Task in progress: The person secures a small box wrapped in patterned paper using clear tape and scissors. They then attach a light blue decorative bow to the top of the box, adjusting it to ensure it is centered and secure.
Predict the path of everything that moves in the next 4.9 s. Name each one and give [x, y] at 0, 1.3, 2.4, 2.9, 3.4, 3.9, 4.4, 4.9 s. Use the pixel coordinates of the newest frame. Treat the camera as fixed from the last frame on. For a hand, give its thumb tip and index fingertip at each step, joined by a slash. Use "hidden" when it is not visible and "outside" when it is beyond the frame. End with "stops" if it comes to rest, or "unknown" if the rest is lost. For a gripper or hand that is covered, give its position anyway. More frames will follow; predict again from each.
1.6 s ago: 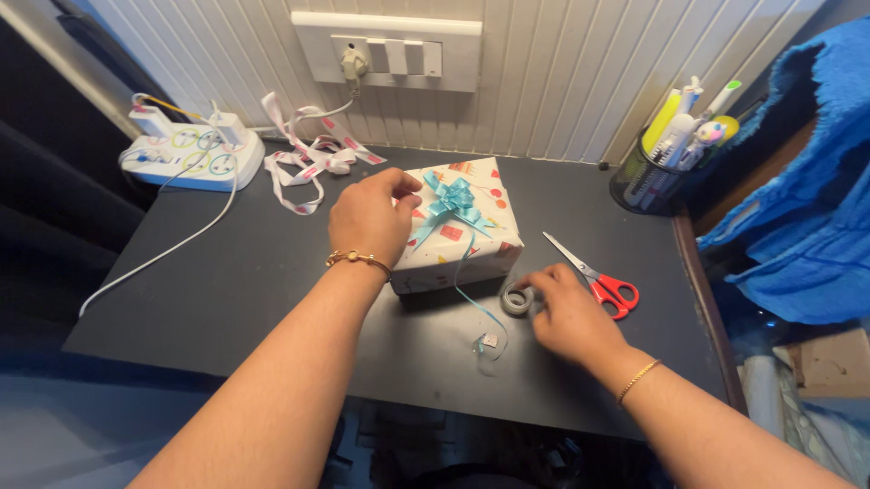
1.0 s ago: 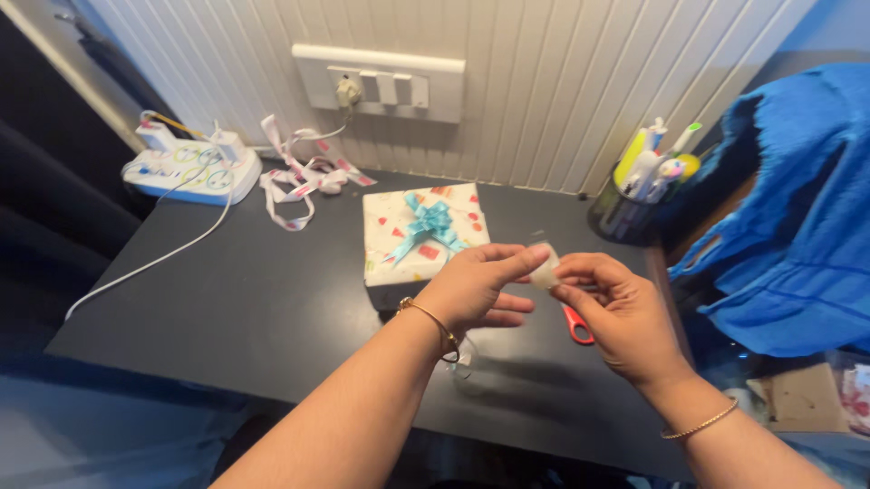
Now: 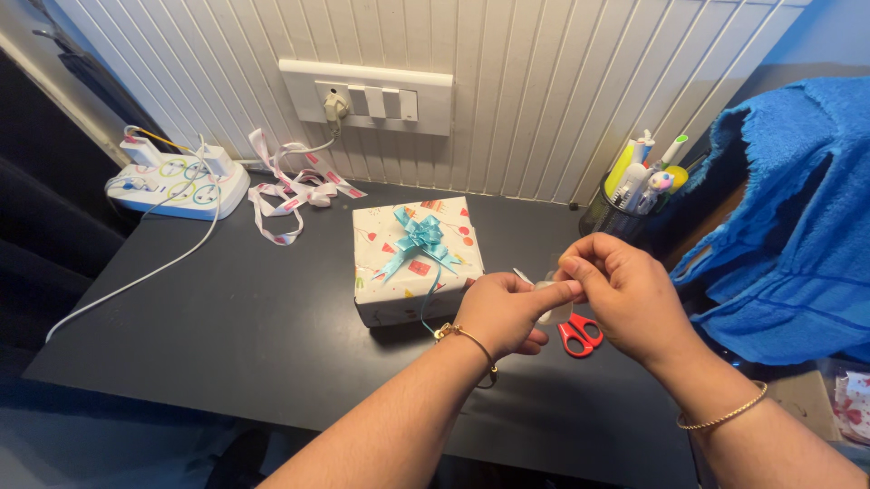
red-handled scissors: [574, 327] [574, 327] [648, 288] [612, 270] [607, 288] [569, 314] [542, 304] [542, 304]
roll of clear tape: [549, 302] [534, 315] [501, 271] [495, 265] [490, 274] [504, 266] [521, 265] [530, 254]
small piece of clear tape: hidden hidden hidden hidden [509, 226] [489, 199] [467, 212] [474, 221]
left hand: [574, 292]/[536, 306] [559, 308]/[542, 284] [524, 265]/[517, 223] [524, 265]/[522, 219] [525, 277]/[520, 218] [532, 292]/[488, 166] [519, 253]/[447, 180] [467, 225]/[433, 157]
right hand: [570, 259]/[563, 270] [574, 300]/[584, 285] [661, 330]/[651, 322] [645, 316]/[660, 314] [634, 329]/[652, 329] [587, 330]/[600, 321] [524, 288]/[528, 263] [534, 202]/[515, 203]

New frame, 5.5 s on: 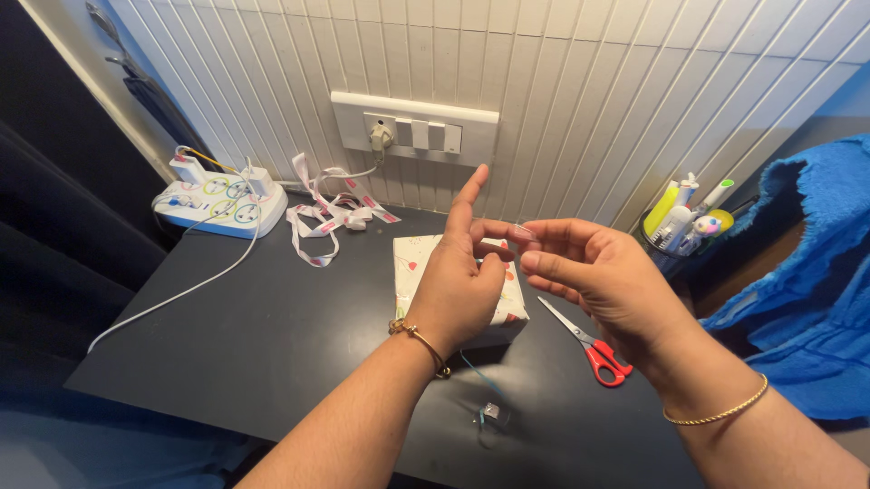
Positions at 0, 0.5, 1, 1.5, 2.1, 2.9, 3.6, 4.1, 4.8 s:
light blue ribbon bow: [461, 269] [461, 269] [461, 269] [461, 269] [461, 269] [461, 269] [464, 268] [466, 267] [451, 216]
small piece of clear tape: [523, 238] [523, 236] [526, 241] [524, 244] [530, 246] [544, 246] [535, 252] [550, 242] [521, 229]
left hand: [494, 258]/[479, 166] [525, 239]/[496, 168] [519, 244]/[489, 184] [518, 252]/[487, 199] [526, 250]/[502, 187] [537, 246]/[535, 254] [524, 235]/[528, 250] [451, 273]/[441, 237] [444, 232]/[444, 241]
right hand: [534, 257]/[524, 235] [542, 235]/[530, 236] [546, 236]/[536, 235] [540, 255]/[535, 247] [546, 246]/[537, 240] [555, 243]/[549, 228] [560, 239]/[550, 252] [572, 238]/[562, 249] [539, 229]/[534, 237]

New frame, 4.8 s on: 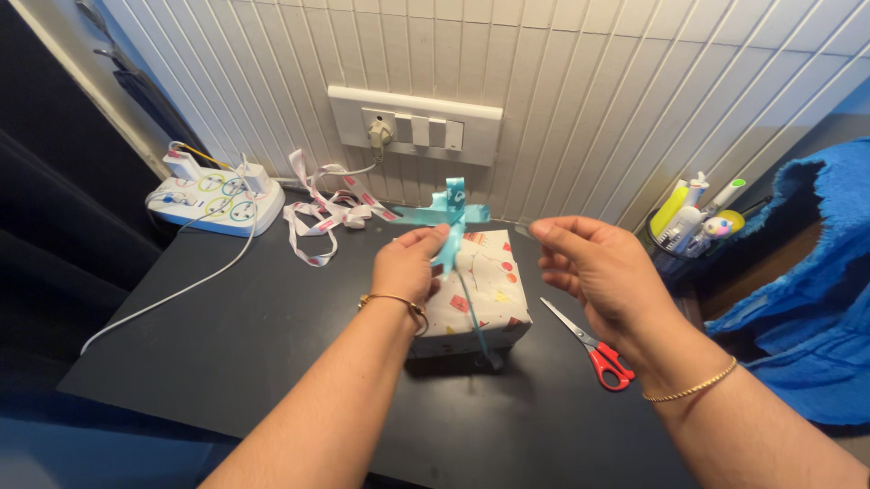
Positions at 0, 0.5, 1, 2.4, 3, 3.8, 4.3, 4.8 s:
light blue ribbon bow: [453, 215] [492, 214] [514, 216] [492, 220] [535, 253] [484, 264] [466, 261] [463, 266]
small piece of clear tape: [525, 228] [508, 211] hidden hidden hidden hidden hidden hidden
left hand: [445, 230]/[445, 239] [494, 232]/[494, 236] [518, 232]/[516, 235] [491, 224]/[473, 230] [502, 297]/[479, 215] [457, 271]/[463, 279] [450, 267]/[443, 284] [450, 275]/[444, 293]
right hand: [543, 228]/[538, 236] [521, 211]/[518, 218] [541, 213]/[535, 224] [526, 206]/[530, 239] [556, 247]/[550, 250] [503, 263]/[499, 257] [482, 257]/[488, 235] [486, 257]/[483, 250]

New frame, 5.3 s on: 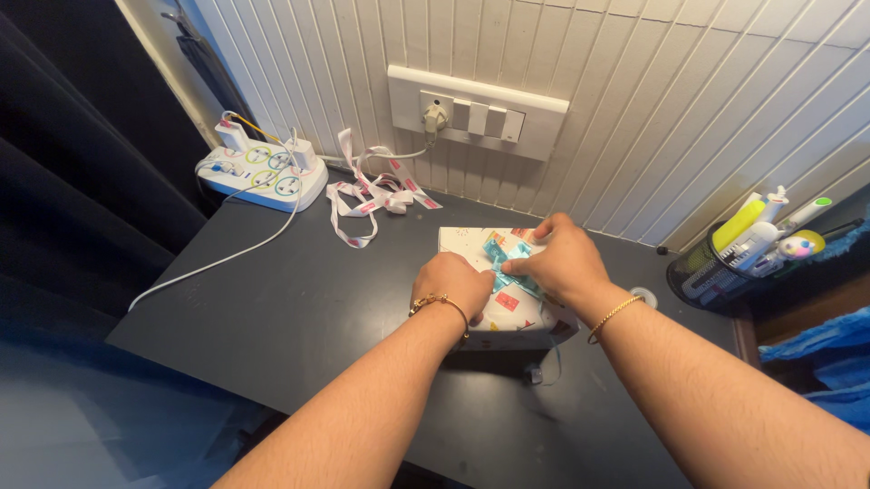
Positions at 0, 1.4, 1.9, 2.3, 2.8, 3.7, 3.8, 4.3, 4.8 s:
gift box wrapped in patterned paper: [508, 288] [510, 288] [500, 305] [491, 291] [473, 286] [415, 269] [413, 271] [452, 244] [477, 220]
light blue ribbon bow: [507, 266] [514, 265] [505, 284] [510, 278] [497, 265] [442, 250] [439, 249] [470, 212] [489, 198]
left hand: [489, 276]/[477, 291] [411, 257]/[467, 268] [405, 261]/[482, 304] [439, 244]/[474, 282] [430, 242]/[467, 269] [371, 242]/[406, 249] [368, 243]/[404, 247] [404, 202]/[437, 231] [421, 187]/[458, 215]
right hand: [507, 273]/[545, 239] [604, 260]/[529, 280] [594, 256]/[522, 280] [600, 278]/[520, 291] [598, 289]/[521, 295] [528, 272]/[475, 286] [525, 266]/[472, 283] [543, 234]/[494, 252] [550, 218]/[511, 229]

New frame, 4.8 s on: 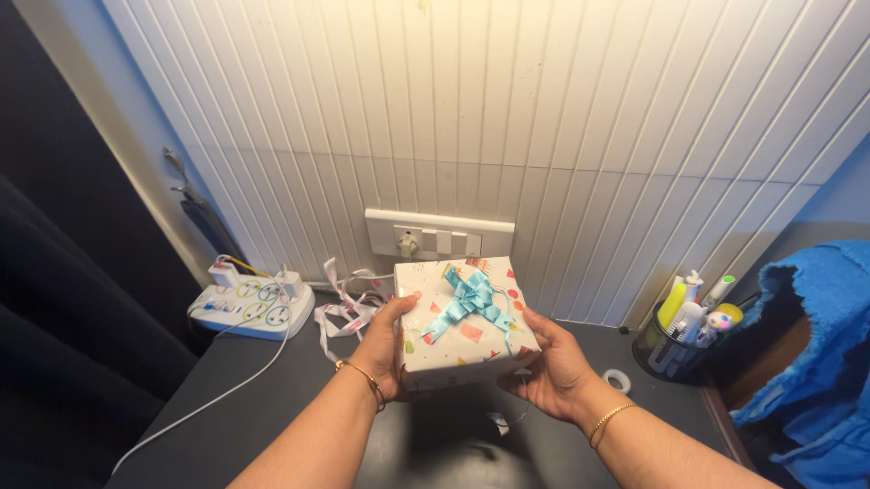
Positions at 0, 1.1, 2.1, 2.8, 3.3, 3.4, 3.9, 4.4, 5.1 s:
gift box wrapped in patterned paper: [465, 322] [474, 339] [501, 367] [508, 396] [524, 411] [521, 412] [551, 391] [566, 386] [594, 405]
light blue ribbon bow: [472, 296] [484, 320] [512, 343] [453, 373] [457, 393] [462, 391] [554, 363] [577, 355] [635, 349]
left hand: [413, 296]/[448, 314] [425, 316]/[448, 321] [443, 337]/[485, 359] [417, 378]/[485, 391] [417, 399]/[499, 405] [426, 397]/[496, 398] [465, 337]/[521, 357] [478, 344]/[516, 361] [531, 341]/[515, 348]
right hand: [526, 307]/[496, 319] [549, 309]/[501, 354] [568, 354]/[540, 365] [596, 382]/[587, 344] [610, 391]/[573, 361] [612, 396]/[584, 360] [647, 362]/[584, 399] [662, 358]/[594, 394] [694, 370]/[611, 398]

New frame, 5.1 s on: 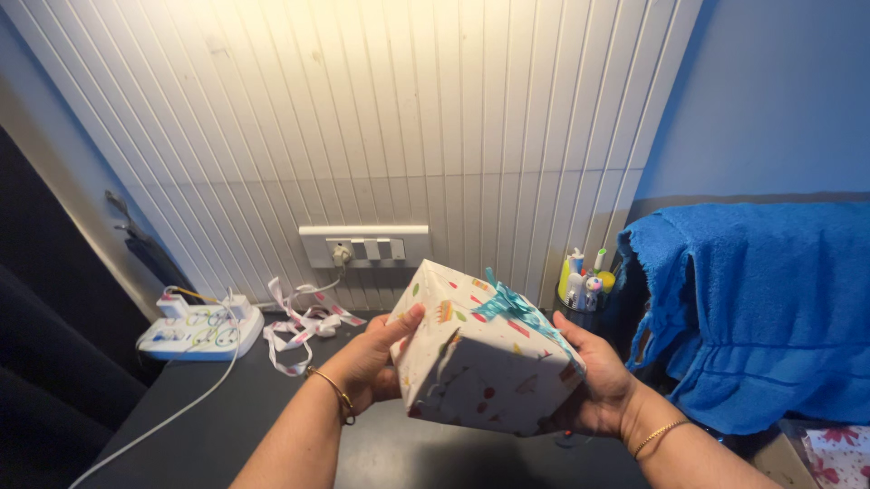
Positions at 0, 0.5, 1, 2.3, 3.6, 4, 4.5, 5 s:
gift box wrapped in patterned paper: [483, 353] [461, 384] [421, 418] [489, 395] [582, 450] [475, 395] [411, 361] [366, 336]
light blue ribbon bow: [508, 304] [484, 325] [444, 347] hidden [580, 362] [490, 335] [423, 318] [378, 303]
left hand: [420, 304]/[422, 319] [384, 327]/[406, 357] [335, 355]/[376, 379] [394, 343]/[446, 421] [458, 384]/[518, 398] [369, 361]/[430, 369] [335, 335]/[384, 366] [276, 306]/[341, 335]
right hand: [555, 316]/[499, 348] [550, 350]/[480, 383] [518, 382]/[445, 396] [635, 344]/[528, 347] [732, 380]/[594, 406] [571, 363]/[510, 368] [478, 342]/[446, 345] [426, 323]/[410, 324]

